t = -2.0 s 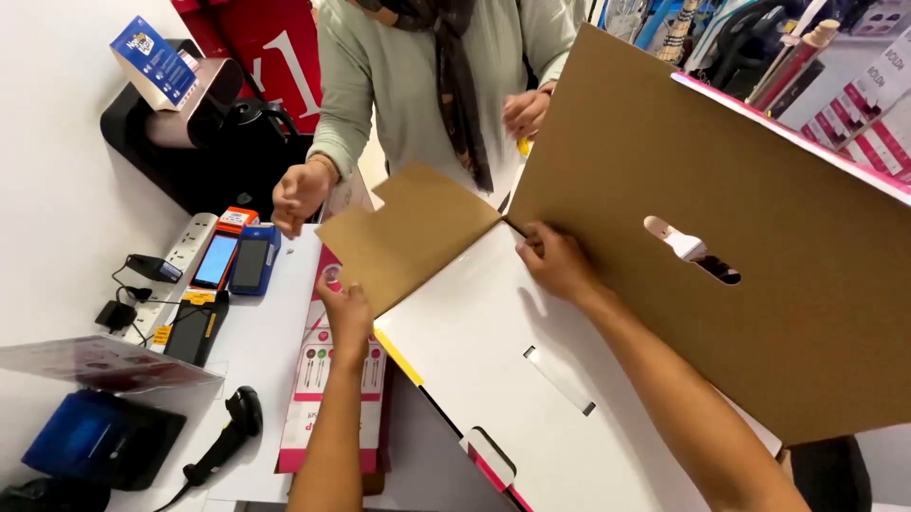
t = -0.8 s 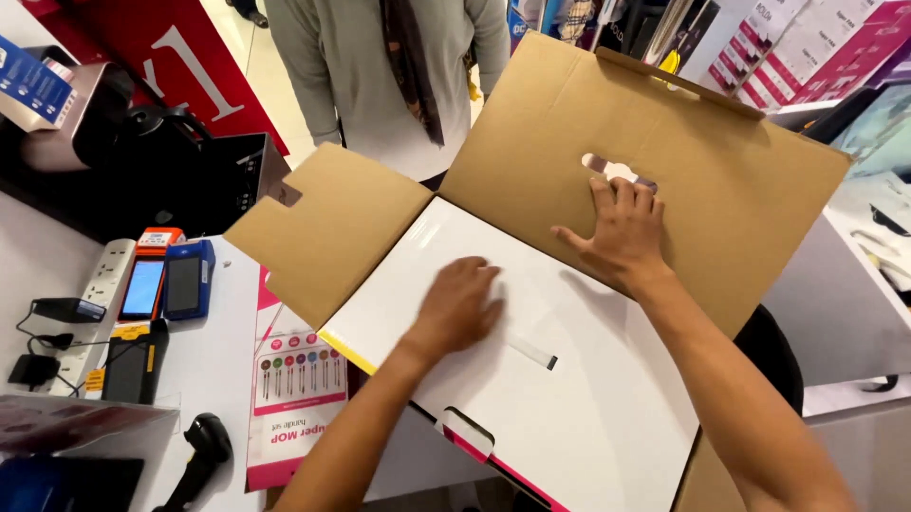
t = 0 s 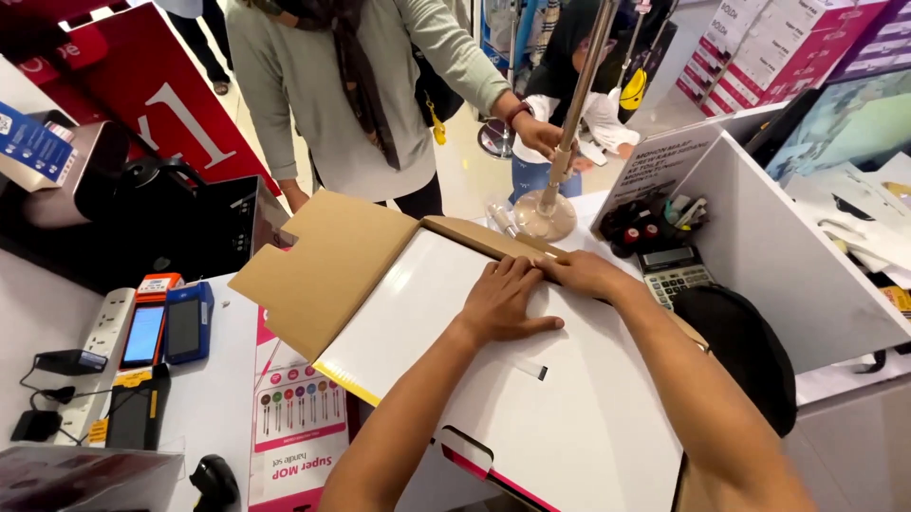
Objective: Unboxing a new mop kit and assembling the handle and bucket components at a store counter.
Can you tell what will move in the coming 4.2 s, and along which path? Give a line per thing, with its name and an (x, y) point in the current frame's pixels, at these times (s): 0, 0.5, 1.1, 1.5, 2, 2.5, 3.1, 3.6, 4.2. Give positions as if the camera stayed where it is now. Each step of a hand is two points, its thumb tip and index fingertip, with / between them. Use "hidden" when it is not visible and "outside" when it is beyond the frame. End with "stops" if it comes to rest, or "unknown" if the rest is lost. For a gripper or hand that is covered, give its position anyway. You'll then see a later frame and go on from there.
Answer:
large pink and white cardboard mop box: (512, 348) (501, 352) (455, 348) (474, 358) (483, 337) (470, 301) stops
mop pole with round beige base: (572, 121) (572, 121) (599, 84) (593, 94) (684, 70) outside outside outside outside
left hand: (563, 325)/(540, 283) (580, 292)/(538, 266) (561, 286)/(534, 273) (561, 274)/(539, 246) (579, 297)/(554, 257) outside outside outside outside
right hand: (533, 256)/(547, 274) (562, 257)/(562, 259) (570, 105)/(583, 105) (570, 111)/(581, 109) (638, 66)/(673, 54) unknown

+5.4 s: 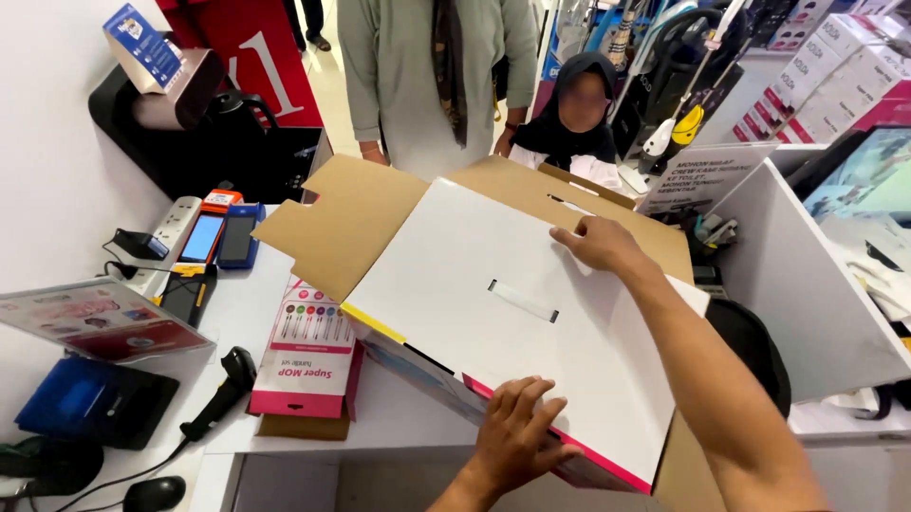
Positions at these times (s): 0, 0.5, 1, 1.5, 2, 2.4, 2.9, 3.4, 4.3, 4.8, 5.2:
large pink and white cardboard mop box: (512, 306) (544, 365) (532, 381) (480, 450) stops
purple and white mop head: hidden (479, 316) (479, 316) (457, 315) (453, 294) (253, 273) (304, 340) (282, 348) stops
plastic-wrapped spin mop bucket: hidden (527, 324) (527, 324) (527, 324) (527, 324) (527, 324) (527, 324) (515, 322) (527, 298) (535, 222) (489, 218)
left hand: (584, 454)/(561, 404) outside/(522, 367) (522, 460)/(484, 430) (471, 329)/(458, 313) (458, 291)/(447, 259) (233, 272)/(232, 265) (324, 327)/(304, 310) (506, 336)/(493, 299) (531, 291)/(522, 283) (524, 212)/(515, 184) (508, 235)/(491, 185)
right hand: (553, 228)/(578, 244) outside (543, 507)/(520, 479) (477, 319)/(471, 295) (471, 281)/(462, 249) (472, 297)/(483, 258) (497, 306)/(505, 284) (510, 338)/(538, 307) (658, 317)/(679, 310) outside/(846, 231) (726, 345)/(691, 312)

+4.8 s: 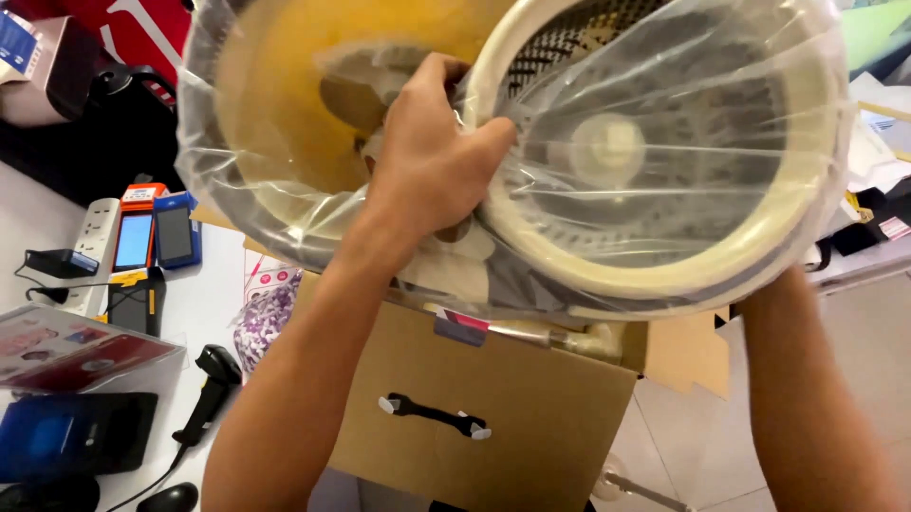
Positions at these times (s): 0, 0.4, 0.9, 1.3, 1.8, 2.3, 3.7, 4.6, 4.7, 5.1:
plastic-wrapped spin mop bucket: (505, 142) (461, 147) (443, 147) (416, 128) (397, 133) (403, 136) (687, 234) outside outside (659, 455)
plastic-wrapped mop handle sections: (548, 337) (541, 351) (541, 329) (569, 324) (600, 338) (607, 349) (877, 246) outside outside (720, 473)
left hand: (500, 128)/(482, 98) (489, 156)/(457, 103) (468, 175)/(443, 117) (448, 165)/(414, 100) (438, 165)/(400, 91) (438, 181)/(404, 118) (791, 315)/(729, 217) outside outside (699, 461)/(678, 439)
right hand: outside/(827, 86) (715, 230)/(672, 206) (550, 309)/(554, 286) (593, 321)/(595, 282) (636, 381)/(638, 345) (654, 379)/(647, 355) (693, 465)/(712, 430) outside outside outside

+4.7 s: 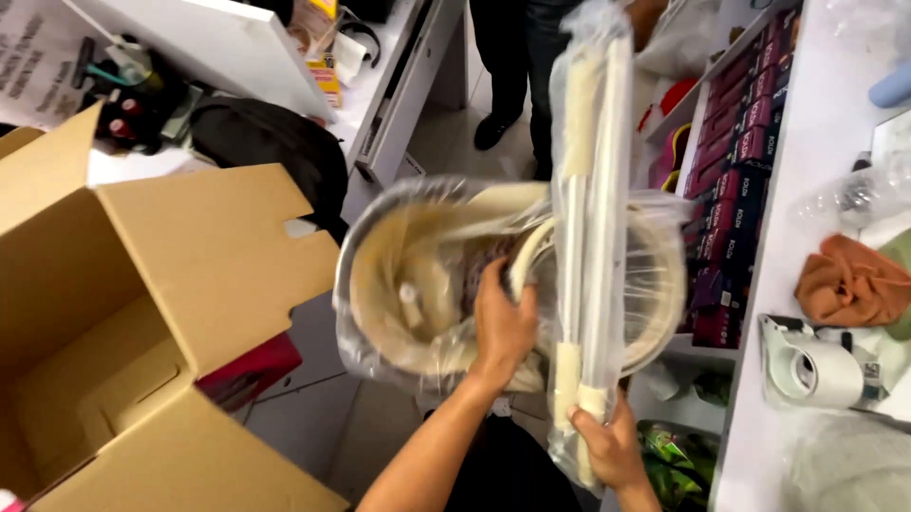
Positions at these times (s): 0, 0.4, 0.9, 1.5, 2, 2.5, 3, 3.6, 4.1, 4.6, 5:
large pink and white cardboard mop box: (121, 334) (121, 334) (121, 334) (121, 334) (121, 334) (121, 334) (121, 334) (121, 334) (170, 337) (201, 328) (233, 329)
plastic-wrapped spin mop bucket: (505, 282) (440, 308) (412, 292) (435, 312) (435, 306) (444, 301) stops
plastic-wrapped mop handle sections: (591, 242) (489, 270) (440, 267) (456, 285) (457, 285) (450, 272) stops
left hand: (525, 284)/(505, 257) (454, 285)/(434, 284) (414, 275)/(405, 281) (437, 300)/(424, 299) (440, 293)/(422, 297) (456, 309)/(448, 301) (448, 324)/(433, 324) (428, 433)/(441, 438) (166, 436)/(134, 500) outside outside
right hand: (575, 407)/(579, 386) (496, 368)/(496, 355) (460, 335)/(463, 321) (459, 332)/(458, 328) (459, 323)/(461, 318) (453, 325)/(456, 315) (452, 332)/(468, 322) (308, 384)/(303, 380) (216, 455)/(210, 439) (197, 385)/(168, 347) (258, 264)/(273, 248)

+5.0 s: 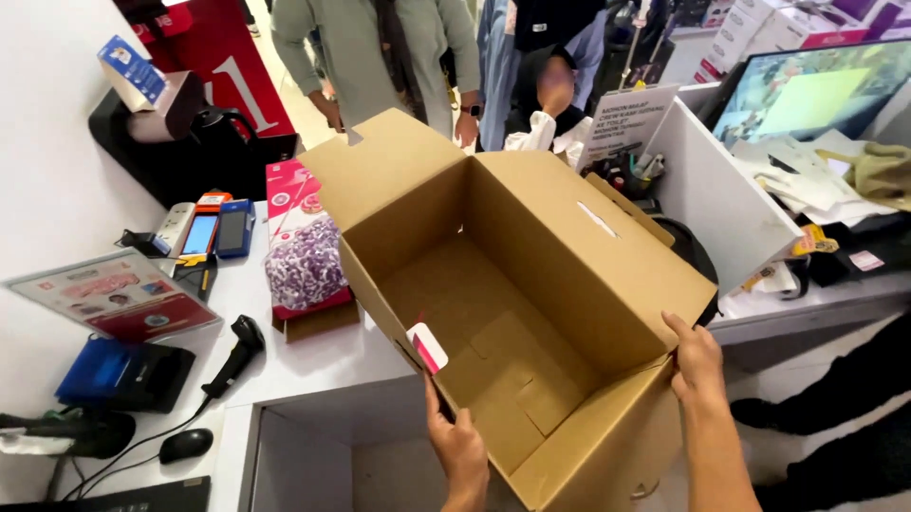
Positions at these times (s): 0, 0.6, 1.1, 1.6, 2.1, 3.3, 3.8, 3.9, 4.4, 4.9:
large pink and white cardboard mop box: (505, 306) (574, 300) (882, 462) outside outside outside outside outside outside outside
plastic-wrapped mop handle sections: (615, 451) (615, 451) (615, 451) (615, 451) (615, 451) (615, 451) (615, 451) (615, 451) (627, 455) (684, 447)
left hand: (467, 415)/(427, 370) (491, 449)/(452, 373) outside/(754, 439) outside outside outside (747, 500)/(750, 501) (740, 500)/(744, 501) (642, 465)/(642, 454) outside
right hand: (665, 312)/(670, 313) outside/(903, 466) outside outside outside outside outside outside outside outside

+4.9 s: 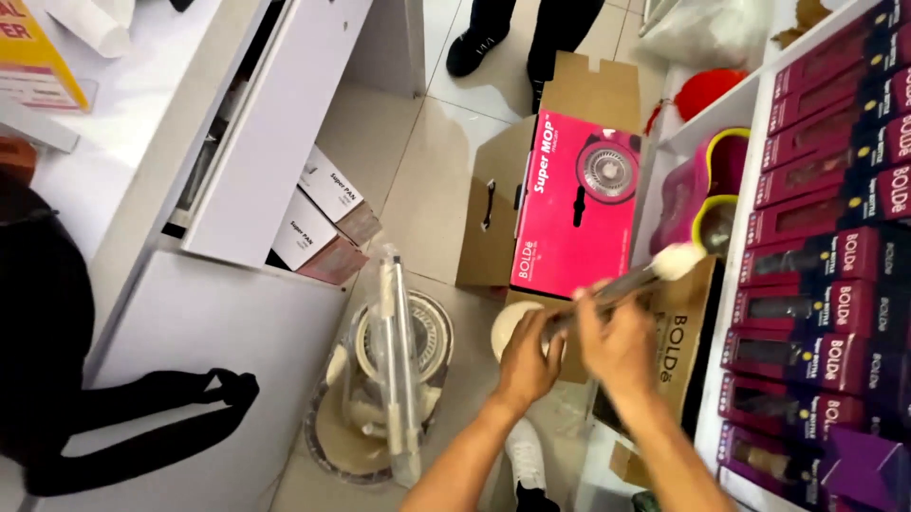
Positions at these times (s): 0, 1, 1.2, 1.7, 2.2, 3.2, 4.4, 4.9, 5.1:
mop pole with round beige base: (598, 299) (624, 205) (618, 203) (589, 213) stops
plastic-wrapped mop handle sections: (397, 363) (397, 348) (400, 346) (404, 335) (399, 332) (273, 467) (403, 464) (404, 475) (403, 490)
left hand: (557, 336)/(565, 312) (434, 386)/(417, 374) (424, 396)/(390, 380) (423, 385)/(389, 374) (423, 405)/(394, 387) (363, 508)/(335, 500) (434, 481)/(434, 472) (313, 456)/(295, 445) (340, 485)/(314, 469)
right hand: (582, 295)/(593, 289) (632, 190)/(642, 185) (637, 187)/(643, 201) (654, 203)/(645, 221) (416, 317)/(422, 293) (404, 500)/(384, 469) (323, 477)/(317, 444) (335, 505)/(327, 501) (344, 486)/(350, 485)

